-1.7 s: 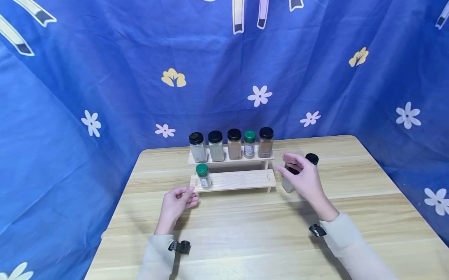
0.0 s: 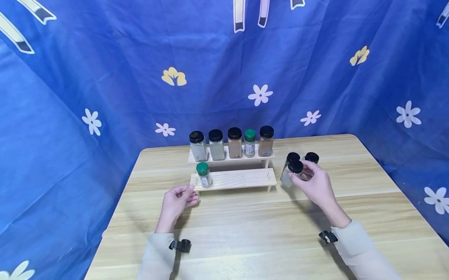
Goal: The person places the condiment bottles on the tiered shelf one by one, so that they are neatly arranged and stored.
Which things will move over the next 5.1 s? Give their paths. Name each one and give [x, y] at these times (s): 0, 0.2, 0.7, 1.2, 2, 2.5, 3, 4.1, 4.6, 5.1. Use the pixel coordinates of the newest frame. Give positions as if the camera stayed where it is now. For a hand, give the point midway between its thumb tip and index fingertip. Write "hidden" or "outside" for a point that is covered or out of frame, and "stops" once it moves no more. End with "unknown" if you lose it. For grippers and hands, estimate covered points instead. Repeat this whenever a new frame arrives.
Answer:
black-capped jar of beige spice: [293, 175] [286, 171] [257, 170] [231, 172] [224, 173] stops
black-capped jar of white seasoning: [309, 164] [309, 164] [309, 164] [309, 164] [309, 164] [309, 164] [309, 164] [309, 167] [310, 167] [298, 167]
right hand: [282, 169] [275, 167] [246, 167] [218, 168] [220, 165] [266, 150] [294, 150] [298, 164] [299, 164] [288, 165]

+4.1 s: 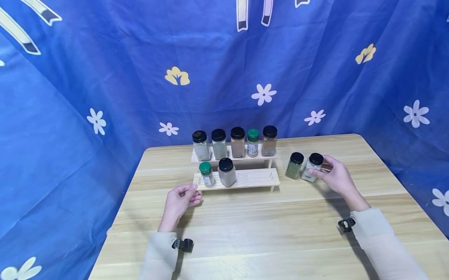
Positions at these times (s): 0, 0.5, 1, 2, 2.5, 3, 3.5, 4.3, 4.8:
black-capped jar of white seasoning: [313, 167] [314, 168] [302, 168] [254, 170] [246, 169] stops
right hand: [302, 164] [303, 165] [291, 165] [241, 167] [234, 167] [249, 159] [285, 147] [281, 164] [282, 163]

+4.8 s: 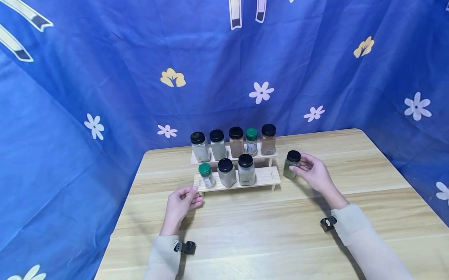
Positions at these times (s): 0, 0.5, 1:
black-capped jar of green herbs: [292, 165] [284, 162] [269, 168]
right hand: [282, 162] [275, 160] [260, 165]

